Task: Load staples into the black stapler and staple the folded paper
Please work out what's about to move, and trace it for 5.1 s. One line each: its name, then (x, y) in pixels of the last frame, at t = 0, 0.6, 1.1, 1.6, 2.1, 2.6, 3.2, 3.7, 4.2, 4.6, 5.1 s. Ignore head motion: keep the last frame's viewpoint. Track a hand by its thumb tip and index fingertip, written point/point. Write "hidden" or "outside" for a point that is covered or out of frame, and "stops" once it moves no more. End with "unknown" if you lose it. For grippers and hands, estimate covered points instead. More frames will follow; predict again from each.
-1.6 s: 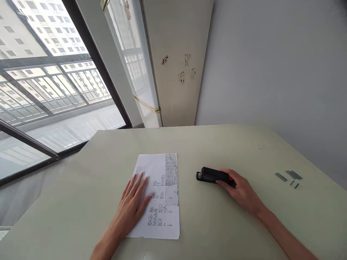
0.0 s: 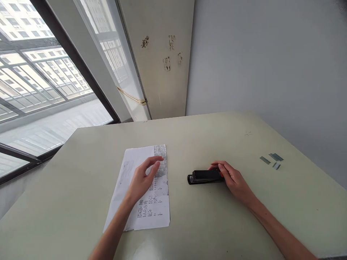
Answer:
black stapler: (207, 176) (206, 176) (188, 196) (193, 189) (196, 180) (183, 149) (159, 142) (155, 140) stops
short strip of staples: hidden hidden hidden hidden hidden hidden hidden (133, 198) (171, 197) (250, 167) hidden
left hand: (160, 162)/(164, 161) (169, 161)/(176, 163) (162, 165)/(164, 164) (154, 173)/(167, 167) (148, 170)/(156, 176) (135, 191)/(128, 202) (136, 201)/(129, 212) (128, 183)/(139, 186) (160, 177)/(178, 183) (135, 189)/(135, 181) (136, 196)/(134, 178)
right hand: (219, 165)/(211, 167) (205, 181)/(205, 177) (189, 188)/(186, 195) (190, 187)/(189, 186) (193, 179)/(193, 177) (182, 151)/(185, 148) (159, 144)/(160, 140) (146, 183)/(142, 170) (170, 207)/(166, 195) (248, 171)/(246, 163) (268, 157)/(266, 151)

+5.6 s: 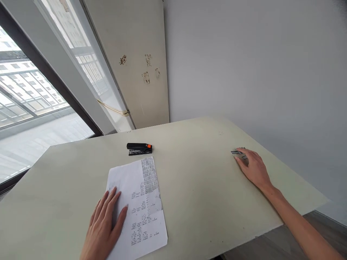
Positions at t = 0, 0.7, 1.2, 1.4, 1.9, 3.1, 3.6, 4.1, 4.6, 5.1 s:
black stapler: (140, 149) (140, 149) (140, 149) (139, 151) (156, 150) (204, 174) (204, 175) (204, 173) (204, 175) (205, 171)
left hand: (123, 210)/(120, 192) (124, 212)/(111, 194) (125, 213)/(110, 195) (125, 215)/(110, 196) (125, 216)/(109, 197) (123, 211)/(111, 195) stops
right hand: (237, 158)/(236, 150) (211, 175)/(206, 167) (161, 162)/(156, 156) (145, 157)/(142, 146) (159, 153)/(159, 148) (208, 178)/(208, 172) stops

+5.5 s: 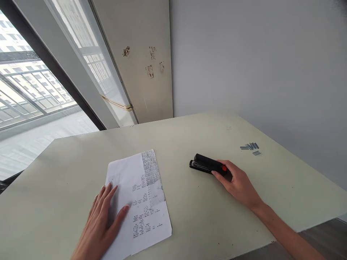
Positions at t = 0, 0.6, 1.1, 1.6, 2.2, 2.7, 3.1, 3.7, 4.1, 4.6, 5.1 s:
black stapler: (211, 166) (226, 145) (227, 132) (215, 133) (192, 138) (185, 143) (194, 154) (205, 140) (206, 134) (196, 136) (146, 139)
folded white paper with writing: (135, 201) (135, 201) (135, 201) (135, 201) (151, 195) (178, 192) (200, 179) (210, 170) (208, 169) (156, 183) (142, 196)
left hand: (123, 208)/(117, 187) (143, 205)/(141, 182) (144, 203)/(142, 180) (141, 204)/(141, 182) (128, 219)/(130, 196) (167, 218)/(164, 191) (189, 201)/(188, 177) (200, 186)/(199, 168) (198, 186)/(198, 170) (145, 202)/(142, 179) (129, 218)/(126, 195)
right hand: (215, 171)/(214, 165) (229, 150)/(232, 146) (231, 135)/(232, 132) (219, 136)/(220, 133) (196, 141)/(196, 137) (190, 147)/(190, 143) (200, 157)/(198, 153) (211, 144)/(209, 140) (211, 138)/(211, 135) (201, 139)/(201, 136) (151, 142)/(151, 138)

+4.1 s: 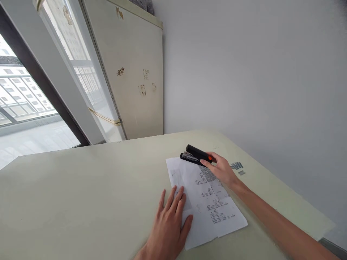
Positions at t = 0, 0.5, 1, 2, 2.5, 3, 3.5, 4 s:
black stapler: (197, 156) (187, 158) (135, 161) (115, 165) stops
folded white paper with writing: (201, 195) (143, 214) (124, 235) (205, 195) (219, 194) stops
left hand: (190, 217)/(189, 196) (128, 242)/(127, 210) outside/(105, 234) (202, 211)/(198, 194) outside/(162, 238) outside/(142, 253) outside/(142, 253) outside/(138, 248)
right hand: (202, 160)/(201, 156) (192, 161)/(193, 157) (140, 163)/(141, 158) (214, 211)/(209, 190) (225, 214)/(222, 193) (204, 255)/(193, 242) (190, 257)/(185, 259) outside

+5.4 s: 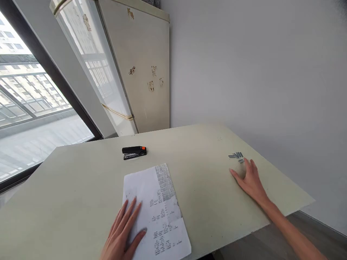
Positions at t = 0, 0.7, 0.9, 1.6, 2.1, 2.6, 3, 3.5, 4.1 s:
bunch of staple strips: (237, 156) (201, 157) (190, 156) (153, 154) stops
left hand: (140, 228)/(139, 204) (137, 234)/(135, 210) (135, 232)/(132, 209) (129, 228)/(126, 211) stops
right hand: (232, 170)/(244, 157) (196, 155)/(196, 149) (172, 154)/(170, 150) (152, 147)/(149, 151) (162, 154)/(162, 153) (159, 162)/(158, 157) (157, 161)/(159, 154) stops

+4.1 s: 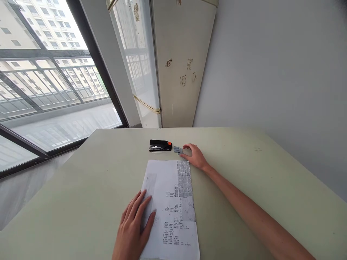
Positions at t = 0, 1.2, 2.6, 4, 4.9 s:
black stapler: (160, 146) (218, 178) (242, 183) stops
short strip of staples: hidden hidden hidden (212, 177) (219, 183)
left hand: (151, 214)/(151, 198) (151, 216)/(151, 199) (179, 153)/(179, 151) (230, 185)/(221, 178) (219, 185)/(215, 183)
right hand: (181, 154)/(183, 148) (220, 180)/(213, 172) (254, 164)/(245, 168) (252, 165)/(243, 168) (249, 170)/(242, 173)

